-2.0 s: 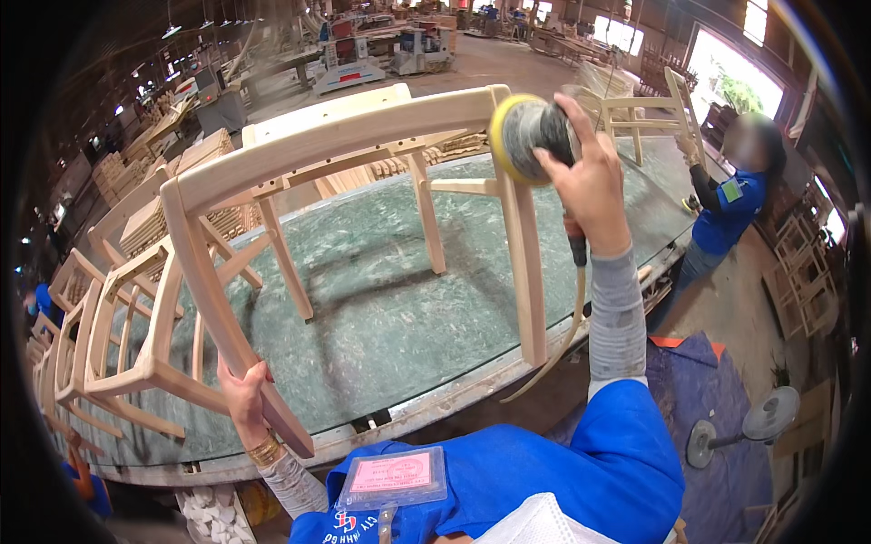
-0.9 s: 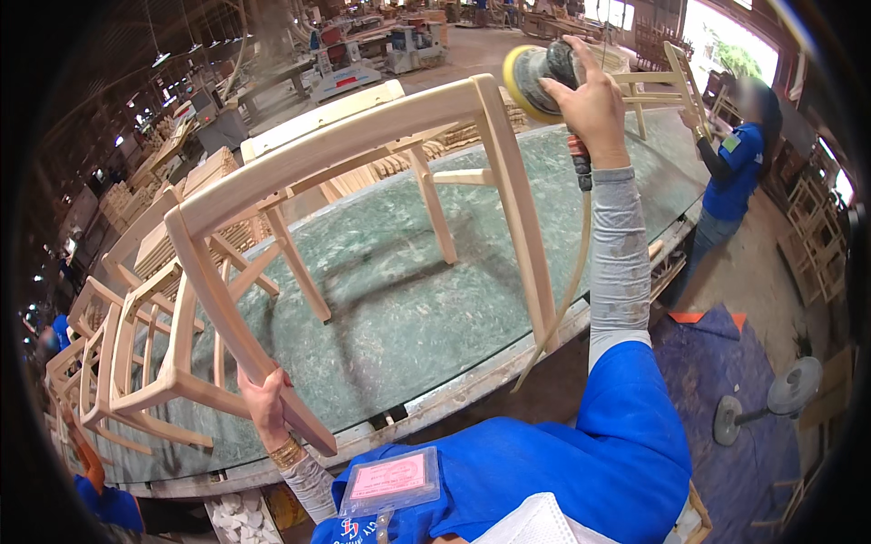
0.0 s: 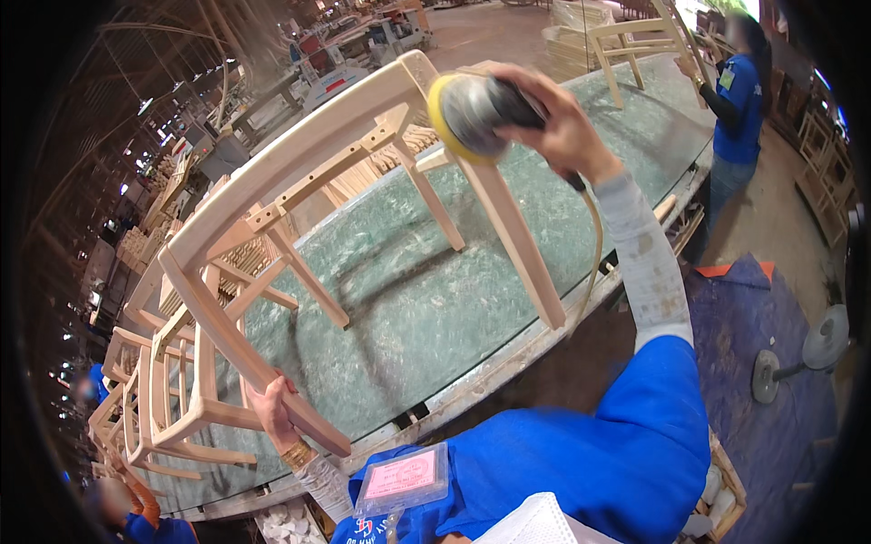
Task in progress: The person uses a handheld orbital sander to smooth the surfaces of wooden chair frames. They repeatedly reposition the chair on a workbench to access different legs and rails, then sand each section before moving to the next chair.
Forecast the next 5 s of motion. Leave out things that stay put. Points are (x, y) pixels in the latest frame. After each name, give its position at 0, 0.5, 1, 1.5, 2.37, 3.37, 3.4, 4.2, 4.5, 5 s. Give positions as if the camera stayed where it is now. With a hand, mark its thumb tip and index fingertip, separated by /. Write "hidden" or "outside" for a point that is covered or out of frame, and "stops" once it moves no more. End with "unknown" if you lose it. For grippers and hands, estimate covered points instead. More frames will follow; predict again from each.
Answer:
orbital sander with yellow pad: (479, 116) (441, 62) (484, 140) (479, 120) (536, 211) (441, 314) (408, 309) (170, 241) (176, 248) (192, 232)
wooden chair frame: (327, 184) (328, 174) (318, 185) (324, 178) (331, 176) (289, 224) (285, 226) (271, 250) (268, 252) (262, 252)
left hand: (279, 377)/(267, 366) (272, 367)/(265, 360) (273, 366)/(261, 355) (269, 359)/(261, 349) (259, 343)/(254, 335) (268, 312)/(278, 285) (269, 312)/(279, 284) (286, 325)/(298, 298) (281, 327)/(292, 298) (281, 326)/(290, 295)
right hand: (502, 132)/(495, 72) (459, 69)/(444, 14) (499, 150)/(494, 89) (490, 129)/(489, 70) (551, 229)/(555, 171) (456, 334)/(457, 275) (433, 334)/(426, 275) (183, 229)/(137, 226) (195, 236)/(146, 232) (212, 222)/(158, 214)

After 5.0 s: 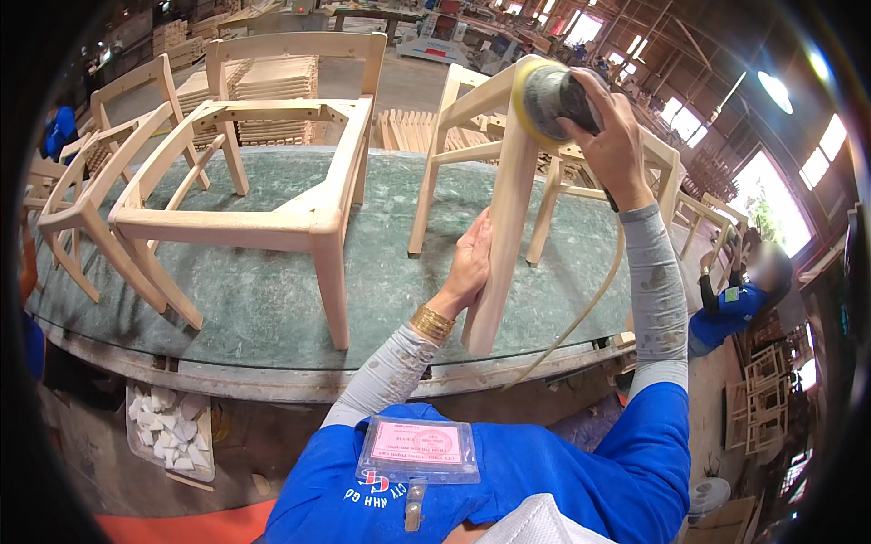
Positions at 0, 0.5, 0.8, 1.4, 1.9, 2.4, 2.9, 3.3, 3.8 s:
orbital sander with yellow pad: (555, 102) (531, 51) (612, 60) (549, 153) (536, 48) (555, 34) (650, 105) (585, 343) (461, 364)
left hand: (488, 223)/(499, 206) (491, 224)/(502, 210) (496, 223)/(507, 208) (492, 223)/(502, 208) (494, 240)/(505, 224) (495, 238)/(508, 220) (504, 230)/(516, 214) (503, 189)/(524, 204) (503, 178)/(525, 192)
right hand: (565, 117)/(577, 69) (544, 68)/(522, 16) (618, 73)/(637, 29) (569, 176)/(563, 126) (551, 47)/(514, 9) (566, 37)/outside (659, 105)/(677, 60) (584, 352)/(619, 321) (462, 373)/(482, 336)

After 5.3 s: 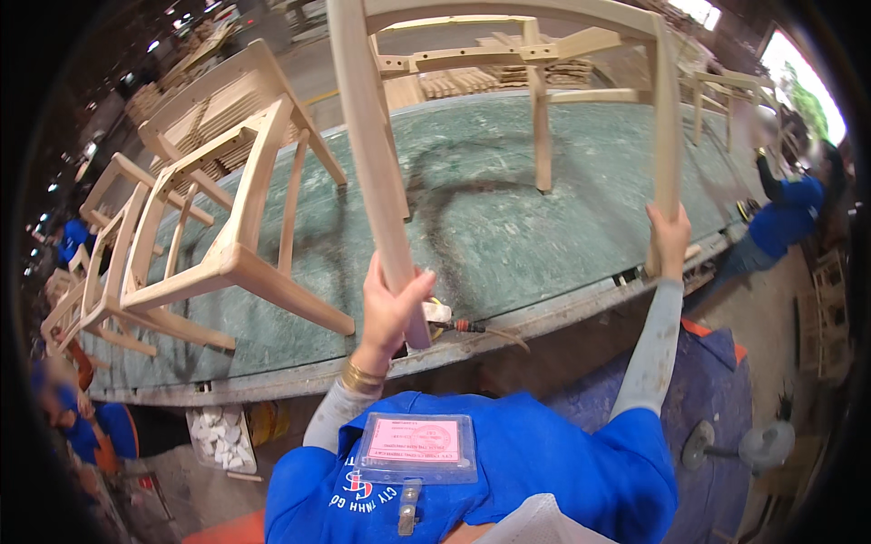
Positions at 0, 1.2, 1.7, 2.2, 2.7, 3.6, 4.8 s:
wooden chair frame: (497, 75) (594, 106) stops
wooden chair frame: (225, 211) (225, 211) (225, 211) (225, 211) (225, 211) (228, 215) (238, 231)
left hand: (432, 273)/(409, 249) (406, 367)/(388, 350) (367, 487)/(353, 490) (329, 516)/(324, 521) (285, 499)/(283, 503) (300, 502)/(298, 506) (302, 365)/(284, 343)
right hand: (649, 206)/(663, 198) (655, 226)/(670, 224) (617, 194)/(624, 180) (458, 214)/(474, 189) (373, 237)/(376, 213) (335, 245)/(333, 241) (326, 190)/(323, 197)

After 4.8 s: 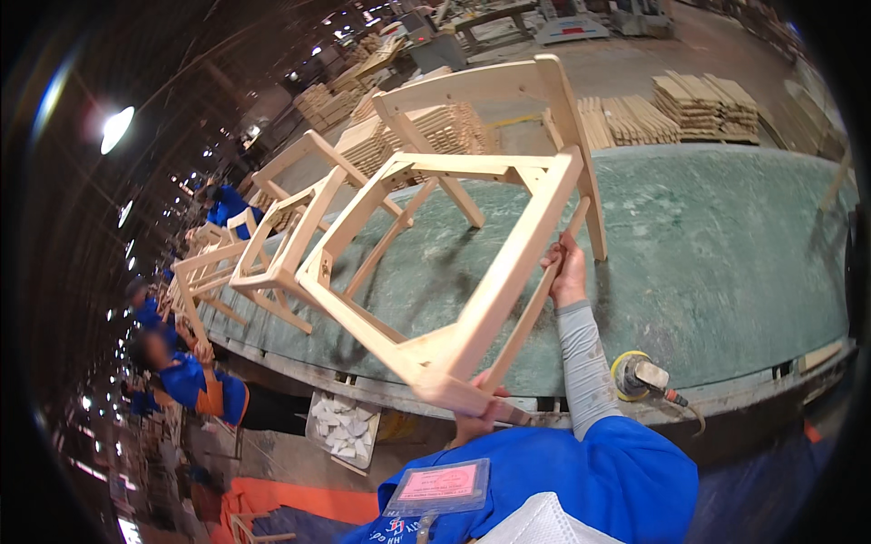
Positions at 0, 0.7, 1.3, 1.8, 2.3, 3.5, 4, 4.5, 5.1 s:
orbital sander with yellow pad: (638, 377) (638, 377) (636, 377) (676, 306) (536, 4) (581, 46) (543, 3) (584, 28) outside
wooden chair frame: (456, 245) (444, 156) (453, 151) (450, 157) (449, 181) (458, 193) (463, 186) stops
left hand: (503, 400)/(487, 373) (322, 216)/(322, 216) (330, 202)/(332, 201) (327, 220)/(327, 221) (337, 278)/(330, 275) (344, 293)/(335, 290) (348, 285)/(341, 282) (343, 283)/(336, 278) (338, 286)/(330, 279)
right hand: (566, 229)/(560, 235) (654, 291)/(664, 268) (636, 387)/(660, 349) (680, 320)/(716, 284) (549, 21)/outside (594, 64)/(588, 2) (562, 17)/outside (594, 48)/outside outside

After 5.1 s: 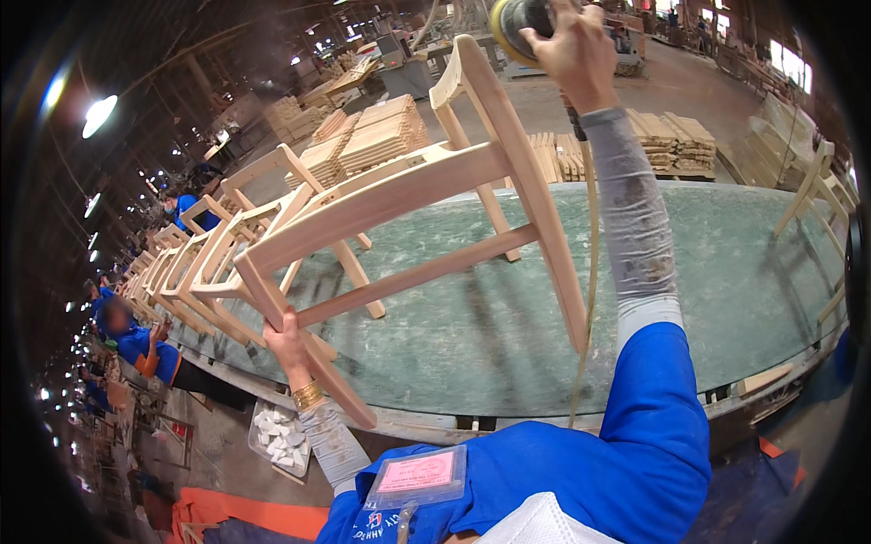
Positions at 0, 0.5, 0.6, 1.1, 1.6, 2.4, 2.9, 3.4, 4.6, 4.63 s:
orbital sander with yellow pad: (524, 24) (461, 29) (456, 26) (451, 13) (484, 53) (640, 296) (612, 315) (558, 212) (448, 202) (444, 195)
wooden chair frame: (401, 218) (395, 219) (394, 215) (396, 207) (397, 204) (397, 193) (393, 189) (390, 193) (369, 223) (370, 223)
left hand: (289, 309)/(282, 302) (287, 304)/(282, 300) (285, 300)/(280, 296) (284, 296)/(281, 294) (280, 286)/(278, 283) (265, 253)/(267, 256) (271, 239)/(270, 240) (279, 236)/(278, 237) (285, 275)/(300, 273) (286, 276)/(300, 274)
right hand: (537, 27)/outside (474, 22)/outside (469, 24)/outside (468, 15)/outside (493, 46)/(475, 10) (644, 311)/(657, 268) (612, 334)/(628, 297) (563, 229)/(565, 184) (459, 220)/(466, 163) (457, 215)/(464, 158)

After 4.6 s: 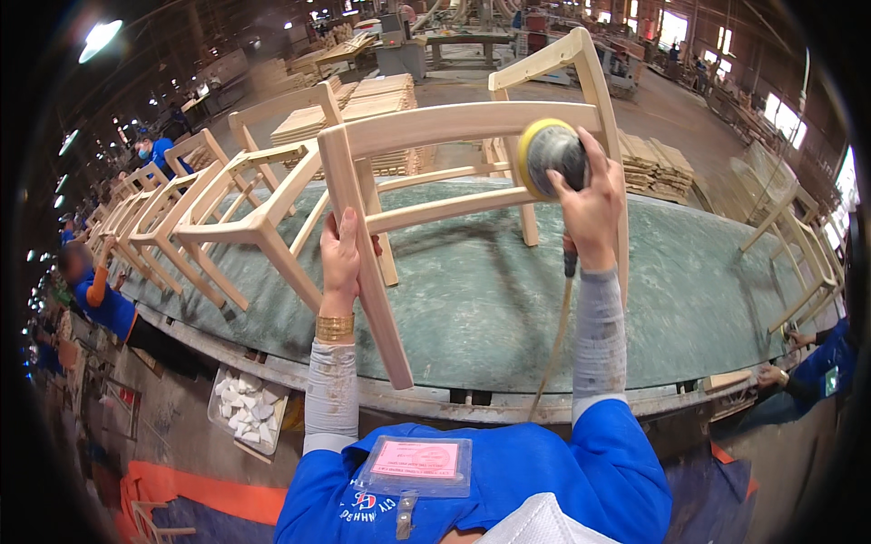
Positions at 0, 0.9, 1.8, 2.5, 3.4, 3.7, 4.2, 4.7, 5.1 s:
orbital sander with yellow pad: (553, 159) (533, 147) (466, 146) (503, 289) (482, 325) (391, 295) (401, 317) (410, 314) (412, 322)
wooden chair frame: (456, 170) (457, 172) (452, 179) (438, 165) (427, 165) (433, 170) (428, 182) stops
left hand: (348, 209)/(355, 212) (356, 217)/(360, 214) (363, 210)/(367, 209) (340, 179)/(374, 184) (358, 150)/(383, 155) (364, 156)/(386, 164) (369, 165)/(393, 172) stops
right hand: (556, 179)/(583, 134) (540, 170)/(559, 119) (478, 170)/(473, 113) (512, 306)/(520, 255) (486, 345)/(499, 306) (402, 330)/(391, 284) (407, 340)/(404, 297) (414, 338)/(413, 293) (419, 344)/(417, 299)

